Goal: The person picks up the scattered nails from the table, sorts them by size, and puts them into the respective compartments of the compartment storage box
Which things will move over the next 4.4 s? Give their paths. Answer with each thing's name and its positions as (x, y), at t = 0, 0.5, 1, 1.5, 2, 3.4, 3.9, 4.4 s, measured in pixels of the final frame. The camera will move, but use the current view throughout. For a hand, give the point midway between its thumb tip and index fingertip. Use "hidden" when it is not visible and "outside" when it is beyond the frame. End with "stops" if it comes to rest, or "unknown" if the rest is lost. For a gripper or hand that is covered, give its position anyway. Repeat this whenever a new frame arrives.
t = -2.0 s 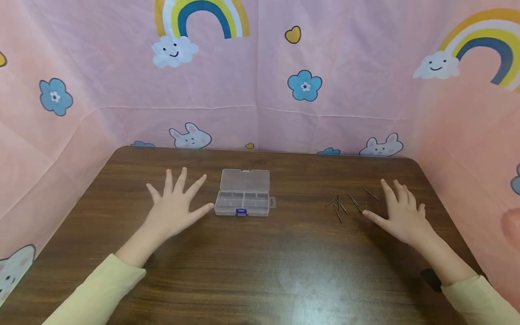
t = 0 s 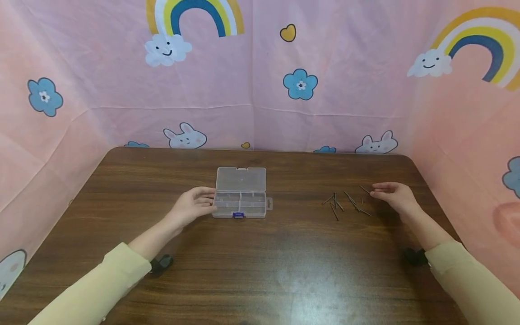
thin dark metal nail: (366, 190) (366, 191) (367, 189) (356, 184) (328, 179) (257, 191) (253, 195) (253, 197)
right hand: (364, 188) (362, 191) (362, 191) (350, 186) (322, 181) (253, 190) (249, 194) (248, 195)

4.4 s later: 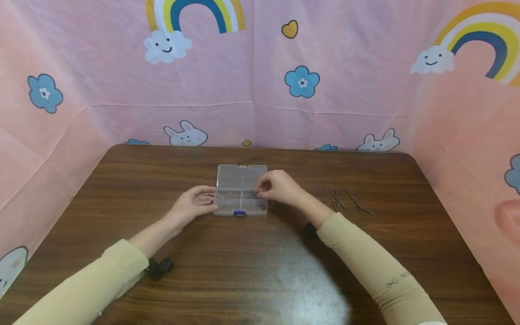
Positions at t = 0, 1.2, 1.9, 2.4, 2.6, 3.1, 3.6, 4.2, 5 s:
thin dark metal nail: (365, 210) (365, 210) (365, 210) (365, 210) (365, 210) (365, 209) (365, 209) (360, 204) (327, 192)
right hand: (249, 194) (298, 178) (336, 182) (355, 194) (358, 200) (358, 208) (357, 210) (352, 204) (320, 192)

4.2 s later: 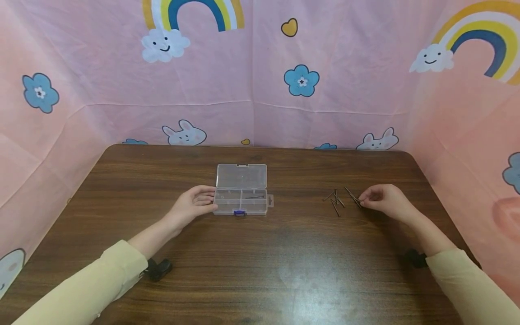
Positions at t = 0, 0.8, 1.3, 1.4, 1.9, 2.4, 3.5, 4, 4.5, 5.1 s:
thin dark metal nail: (359, 202) (327, 190) (302, 186) (296, 185) (275, 184) (260, 188) (253, 194) stops
right hand: (351, 202) (319, 190) (295, 186) (290, 185) (269, 184) (253, 188) (248, 194) (259, 186) (281, 180) (315, 177)

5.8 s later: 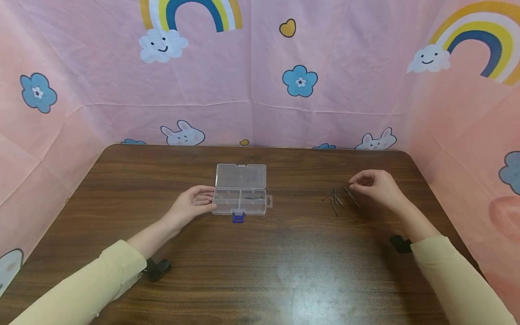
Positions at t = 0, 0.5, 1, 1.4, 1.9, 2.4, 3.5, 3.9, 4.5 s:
thin dark metal nail: (350, 195) (350, 195) (350, 195) (350, 194) (350, 194) (349, 192) (332, 174) (307, 173) (274, 177)
right hand: (342, 185) (348, 196) (347, 203) (347, 202) (345, 197) (345, 196) (329, 178) (305, 177) (271, 180)

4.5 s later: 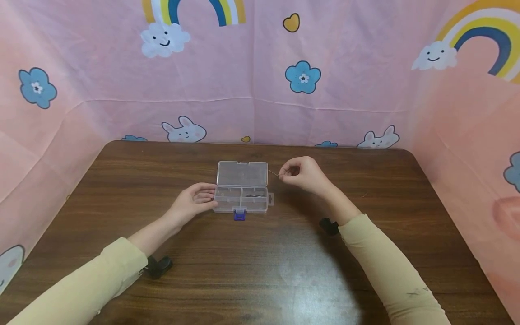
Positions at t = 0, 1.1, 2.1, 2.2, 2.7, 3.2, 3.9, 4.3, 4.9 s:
thin dark metal nail: (275, 174) (254, 190) (254, 192) stops
right hand: (273, 178) (252, 190) (252, 190) (253, 190) (275, 185) (307, 183) (333, 191) (339, 203) (341, 206)

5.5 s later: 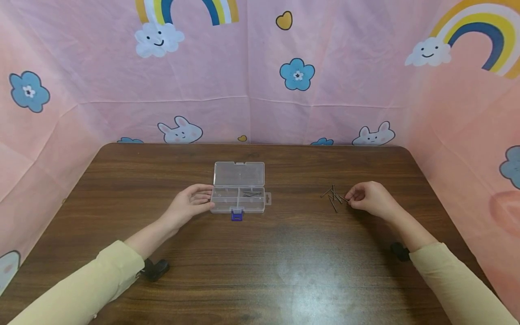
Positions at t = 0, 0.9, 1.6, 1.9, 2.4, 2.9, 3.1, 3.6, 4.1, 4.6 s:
thin dark metal nail: (344, 200) (323, 190) (276, 179) (264, 183) (252, 187) (249, 192) stops
right hand: (339, 202) (319, 192) (272, 181) (262, 183) (249, 186) (244, 191) (244, 191) (245, 191) (255, 185) (273, 181)

